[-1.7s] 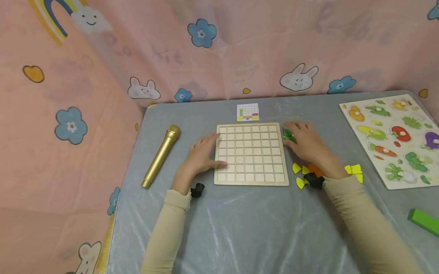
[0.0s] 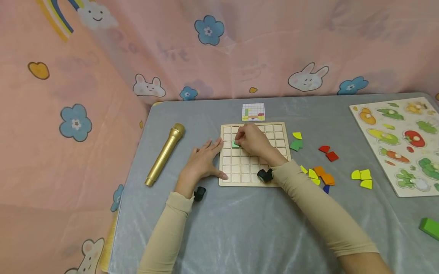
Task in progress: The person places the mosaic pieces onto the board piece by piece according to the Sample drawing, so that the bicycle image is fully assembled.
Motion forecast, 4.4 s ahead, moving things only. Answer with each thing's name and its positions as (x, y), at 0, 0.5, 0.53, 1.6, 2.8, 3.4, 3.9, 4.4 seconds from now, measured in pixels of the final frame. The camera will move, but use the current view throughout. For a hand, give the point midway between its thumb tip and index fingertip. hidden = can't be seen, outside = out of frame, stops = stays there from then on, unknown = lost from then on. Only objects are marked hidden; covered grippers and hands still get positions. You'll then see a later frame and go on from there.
green square tile: (294, 146) (294, 146) (294, 146) (293, 144) (235, 152) stops
right hand: (242, 143) (252, 143) (255, 143) (299, 143) (241, 150) (257, 149) (292, 141) (302, 143)

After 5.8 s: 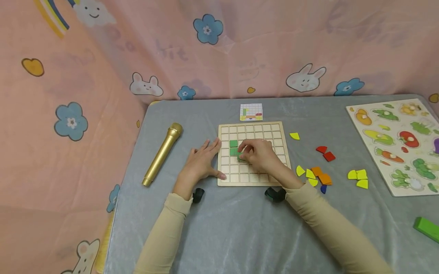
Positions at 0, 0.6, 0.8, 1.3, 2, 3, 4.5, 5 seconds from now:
yellow quarter-circle tile: (295, 135) (295, 135) (295, 135) (295, 135) (294, 136) hidden (241, 143) (242, 144)
right hand: (245, 154) (237, 159) (238, 160) (263, 143) (299, 134) (282, 132) (252, 144) (283, 154)

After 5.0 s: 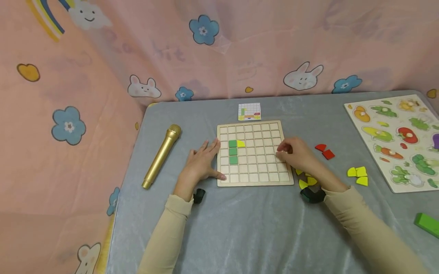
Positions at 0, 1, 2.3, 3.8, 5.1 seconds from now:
yellow quarter-circle tile: (298, 171) (293, 162) (224, 170) stops
yellow quarter-circle tile: (303, 185) (303, 185) (303, 185) (288, 174) (234, 169)
right hand: (282, 153) (296, 161) (231, 168) (289, 175) (247, 171)

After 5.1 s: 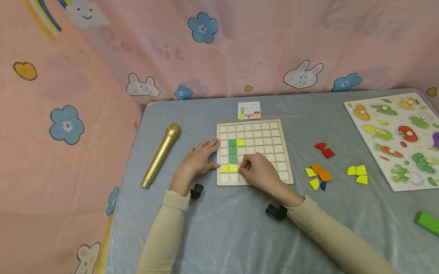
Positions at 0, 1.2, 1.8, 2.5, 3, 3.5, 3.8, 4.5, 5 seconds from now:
yellow quarter-circle tile: (310, 172) (311, 172) (272, 166) (226, 177) stops
yellow quarter-circle tile: (314, 183) (314, 183) (314, 183) (314, 183) (314, 183) (314, 183) (314, 183) (314, 185) (288, 181)
right hand: (246, 170) (310, 172) (273, 168) (231, 175) (235, 173) (276, 173) (302, 179) (316, 186) (291, 182)

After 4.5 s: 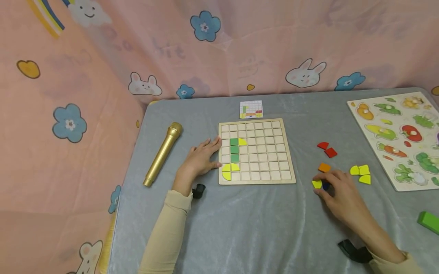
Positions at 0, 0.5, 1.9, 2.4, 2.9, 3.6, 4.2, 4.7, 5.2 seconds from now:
yellow quarter-circle tile: (317, 184) (290, 181) (235, 176) stops
orange square tile: (324, 167) (324, 167) (324, 167) (324, 167) (324, 167) (279, 161) (247, 164) stops
right hand: (318, 186) (293, 182) (246, 173) (293, 168) (328, 167) (282, 163) (252, 165) (251, 167) (299, 168)

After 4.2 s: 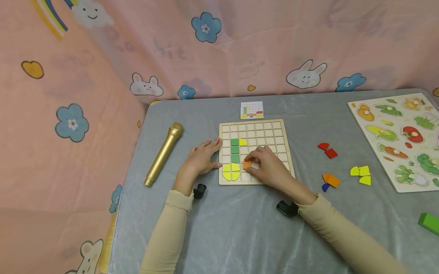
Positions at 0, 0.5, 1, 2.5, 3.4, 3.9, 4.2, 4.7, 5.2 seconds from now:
orange square tile: (333, 181) (333, 181) hidden (281, 163) (254, 167) stops
right hand: (252, 166) (252, 167) (299, 168) (283, 164) (258, 168) (264, 168) (285, 170) (323, 176) (322, 175)

